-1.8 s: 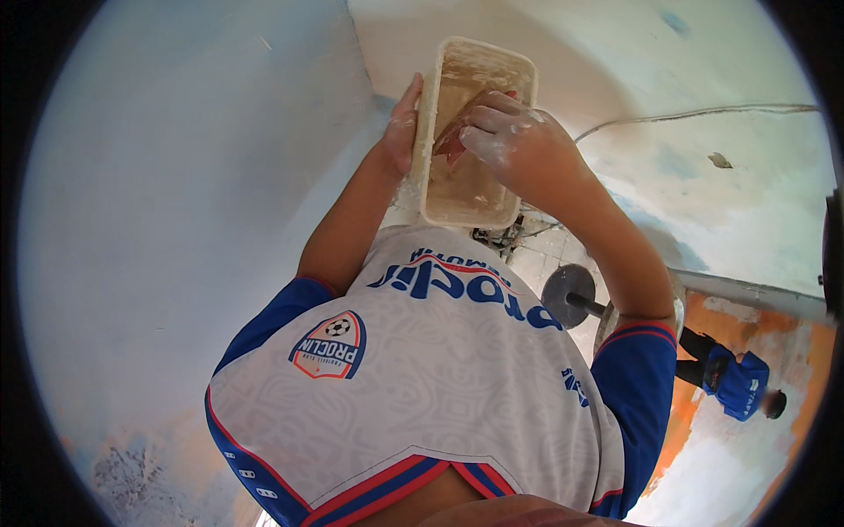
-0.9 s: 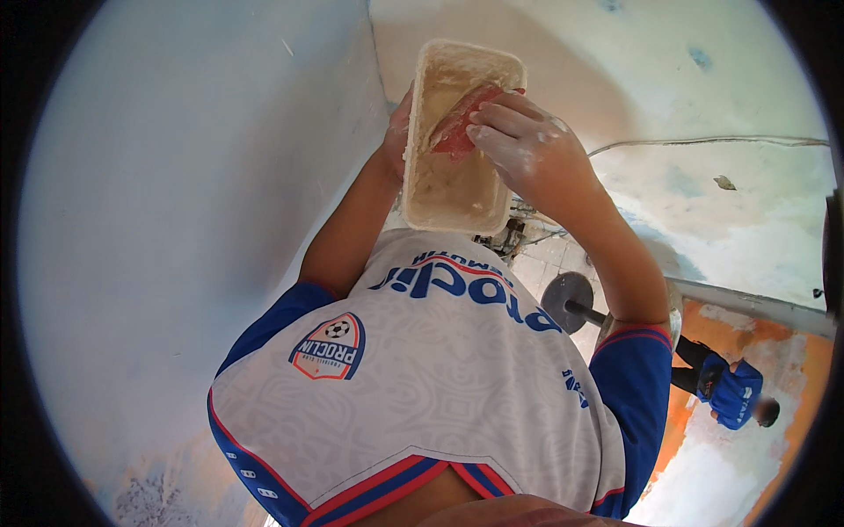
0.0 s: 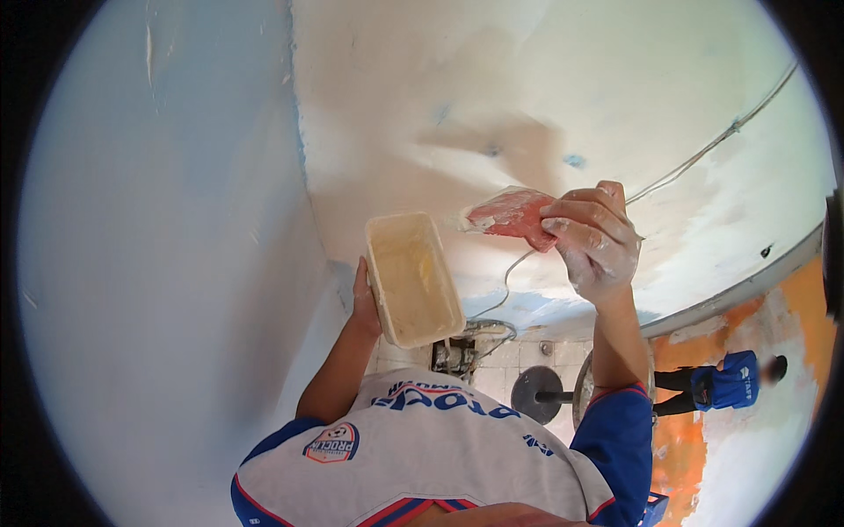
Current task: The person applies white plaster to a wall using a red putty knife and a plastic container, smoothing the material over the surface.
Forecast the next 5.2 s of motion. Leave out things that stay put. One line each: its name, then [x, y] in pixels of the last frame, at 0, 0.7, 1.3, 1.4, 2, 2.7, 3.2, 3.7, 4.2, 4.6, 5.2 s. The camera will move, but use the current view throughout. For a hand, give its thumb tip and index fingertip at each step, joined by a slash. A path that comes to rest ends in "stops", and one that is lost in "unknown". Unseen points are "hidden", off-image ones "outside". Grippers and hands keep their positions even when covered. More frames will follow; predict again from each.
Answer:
translucent plastic plaster container: [414, 279] [424, 284] [429, 295] [429, 296] [427, 300] [421, 302] [419, 300] [412, 306] [413, 315] [416, 309] [423, 298]
red putty knife: [514, 216] [600, 28] [615, 28] [577, 48] [655, 7] [621, 10] [625, 25] [566, 63] [530, 89] [634, 8] [573, 71]
left hand: [364, 255]/[407, 246] [366, 261]/[411, 251] [371, 273]/[416, 265] unknown
right hand: [550, 233]/[551, 223] [640, 14]/outside [645, 11]/outside [615, 22]/[606, 4] [665, 2]/outside [640, 11]/outside [646, 22]/[647, 5] [602, 42]/[598, 20] [566, 66]/[561, 47] [662, 8]/outside [610, 55]/[617, 31]

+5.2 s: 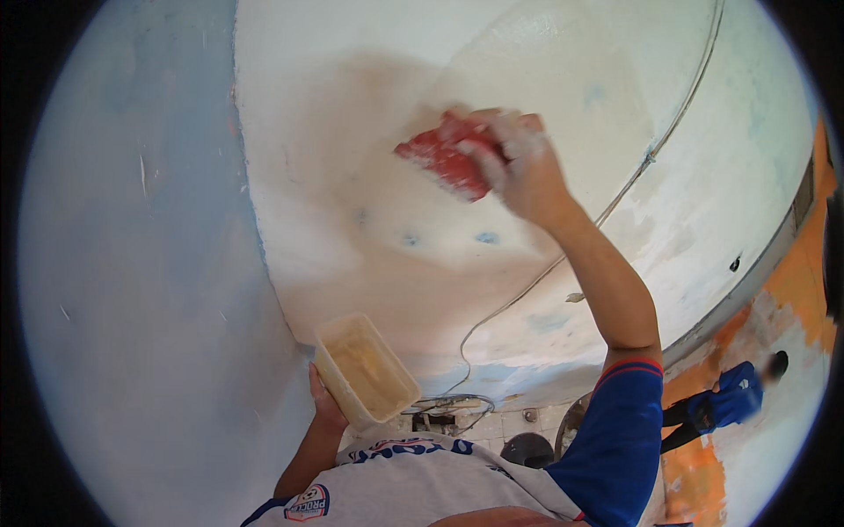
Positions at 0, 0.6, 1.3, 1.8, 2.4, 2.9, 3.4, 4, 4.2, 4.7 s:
translucent plastic plaster container: [365, 370] [377, 377] [350, 371] [343, 386] [338, 401] [329, 400] [316, 397] stops
red putty knife: [450, 154] [478, 247] [402, 368] [394, 382] [346, 396] [335, 406] [330, 411] [348, 401] [356, 389] [359, 413]
left hand: [311, 362]/[348, 345] [324, 372]/[357, 350] [298, 370]/[333, 348] [283, 375]/[315, 350] [270, 385]/[304, 366] [260, 385]/[291, 364] [257, 386]/[289, 365] [256, 383]/[286, 358] [253, 384]/[286, 357] [241, 393]/[270, 364]
right hand: [483, 131]/[486, 107] [509, 251]/[519, 240] [424, 389]/[422, 386] [421, 402]/[413, 391] [366, 411]/[361, 394] [354, 421]/[350, 401] [354, 428]/[350, 408] [366, 420]/[371, 399] [374, 412]/[381, 391] [379, 431]/[380, 415]

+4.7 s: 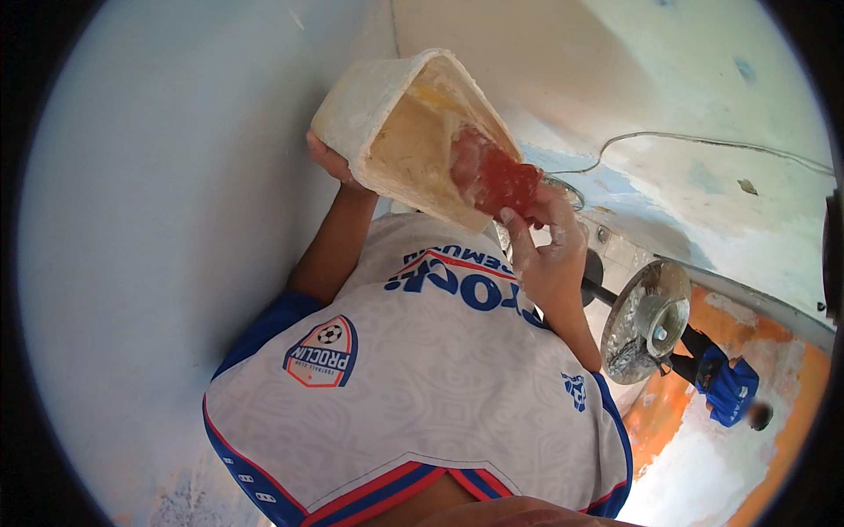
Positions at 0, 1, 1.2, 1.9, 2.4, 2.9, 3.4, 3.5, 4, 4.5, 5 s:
translucent plastic plaster container: [411, 136] [409, 148] [399, 148] [446, 126] [488, 92] [508, 74] [528, 94] [525, 93] [524, 105] [515, 116] [506, 117]
red putty knife: [491, 175] [471, 184] [464, 170] [531, 162] [603, 136] [640, 135] [720, 135] [742, 112] hidden hidden hidden
left hand: [305, 130]/[357, 87] [311, 148]/[368, 103] [313, 147]/[368, 106] [360, 109]/[416, 83] [398, 78]/[456, 53] [413, 61]/[472, 33] [433, 84]/[485, 51] [430, 90]/[481, 56] [434, 103]/[482, 71] [424, 115]/[477, 83] [414, 114]/[466, 83]
right hand: [509, 212]/[522, 189] [484, 218]/[493, 196] [482, 205]/[492, 181] [546, 196]/[546, 168] [601, 169]/[610, 146] [650, 163]/[660, 159] [735, 140]/[755, 145] [760, 128]/[782, 129] unknown

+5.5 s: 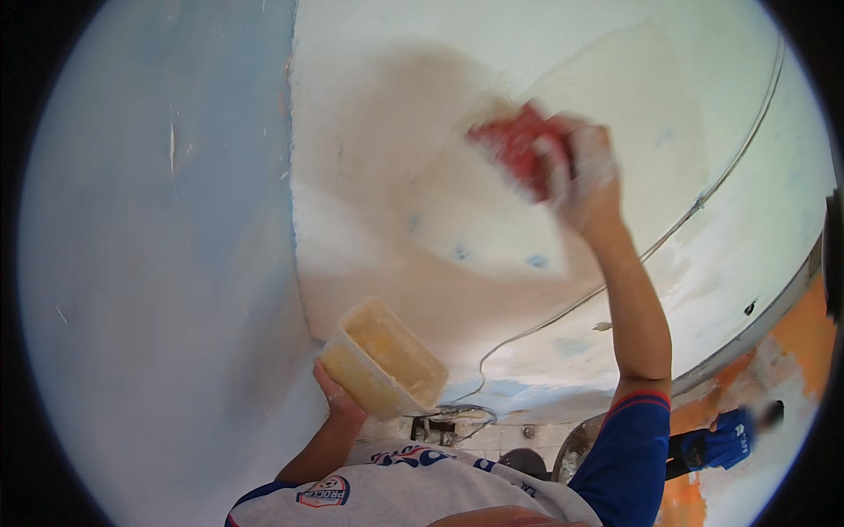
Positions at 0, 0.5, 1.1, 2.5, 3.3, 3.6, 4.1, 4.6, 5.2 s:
translucent plastic plaster container: [382, 360] [382, 359] [365, 353] [358, 349] stops
red putty knife: [520, 149] [497, 163] [570, 107] [627, 80] [566, 105] [528, 137] [584, 97] [595, 93] [575, 93]
left hand: [315, 358]/[354, 336] [316, 354]/[354, 338] [299, 346]/[336, 328] [294, 340]/[329, 323] stops
right hand: [548, 136]/[555, 117] [531, 144]/[541, 124] [591, 103]/[605, 89] [635, 81]/[652, 72] [594, 91]/[606, 82] [569, 111]/[581, 95] [613, 77]/[627, 70] [626, 74]/[640, 69] [603, 65]/[620, 69]

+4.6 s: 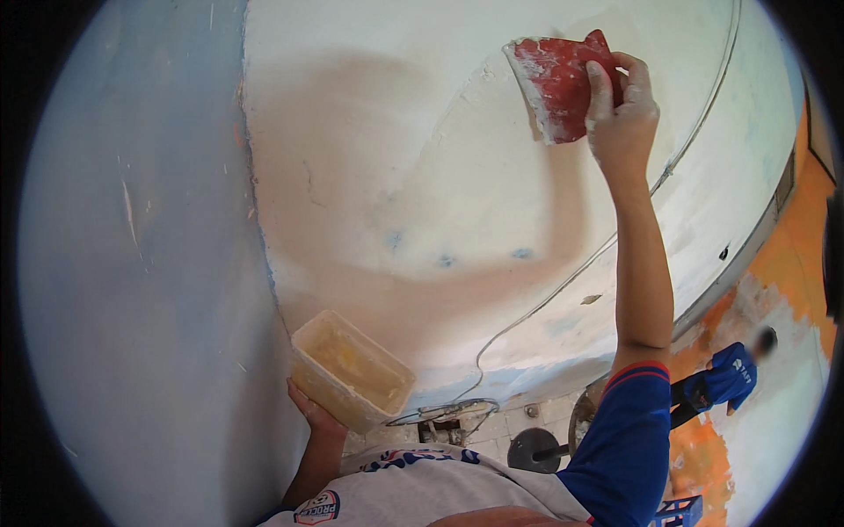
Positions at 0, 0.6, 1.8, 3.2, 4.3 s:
red putty knife: [559, 86] [540, 88] [544, 101] [637, 53] [653, 60]
left hand: [288, 378]/[317, 350] [288, 378]/[319, 349] [303, 382]/[336, 358] [290, 377]/[318, 353] [293, 377]/[323, 353]
right hand: [589, 65]/[600, 58] [567, 60]/[583, 61] [578, 75]/[591, 74] [656, 44]/[661, 48] [659, 61]/[674, 65]

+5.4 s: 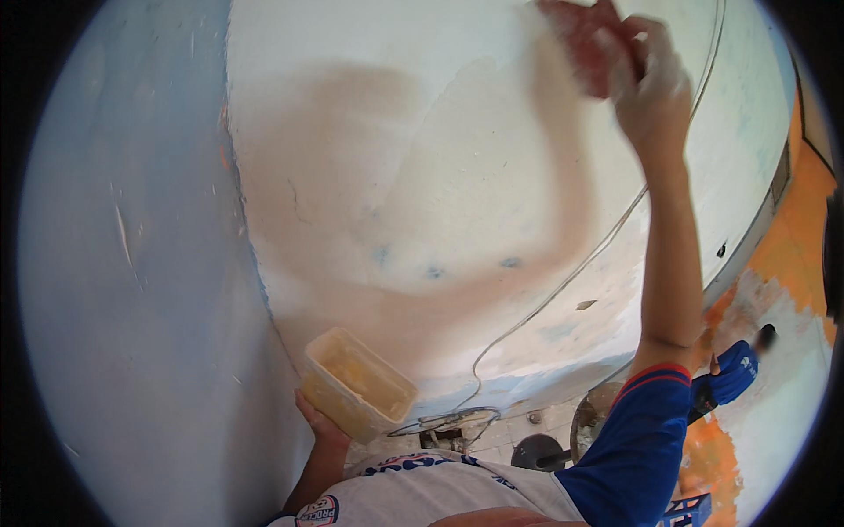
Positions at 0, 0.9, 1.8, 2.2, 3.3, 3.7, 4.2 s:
translucent plastic plaster container: [357, 385] [364, 380] [354, 384] [360, 384] [360, 403] [382, 410] [410, 434]
red putty knife: [591, 43] [420, 203] [578, 60] [609, 48] [523, 100] [514, 155] [538, 142]
left hand: [296, 390]/[327, 368] [303, 382]/[337, 359] [294, 388]/[325, 364] [296, 388]/[328, 365] [300, 414]/[326, 387] [322, 431]/[345, 398] [353, 458]/[372, 424]
right hand: [590, 41]/[602, 36] [443, 199]/[429, 184] [607, 41]/[611, 39] [631, 34]/[634, 34] [572, 67]/[579, 57] [537, 134]/[545, 119] [560, 125]/[571, 105]

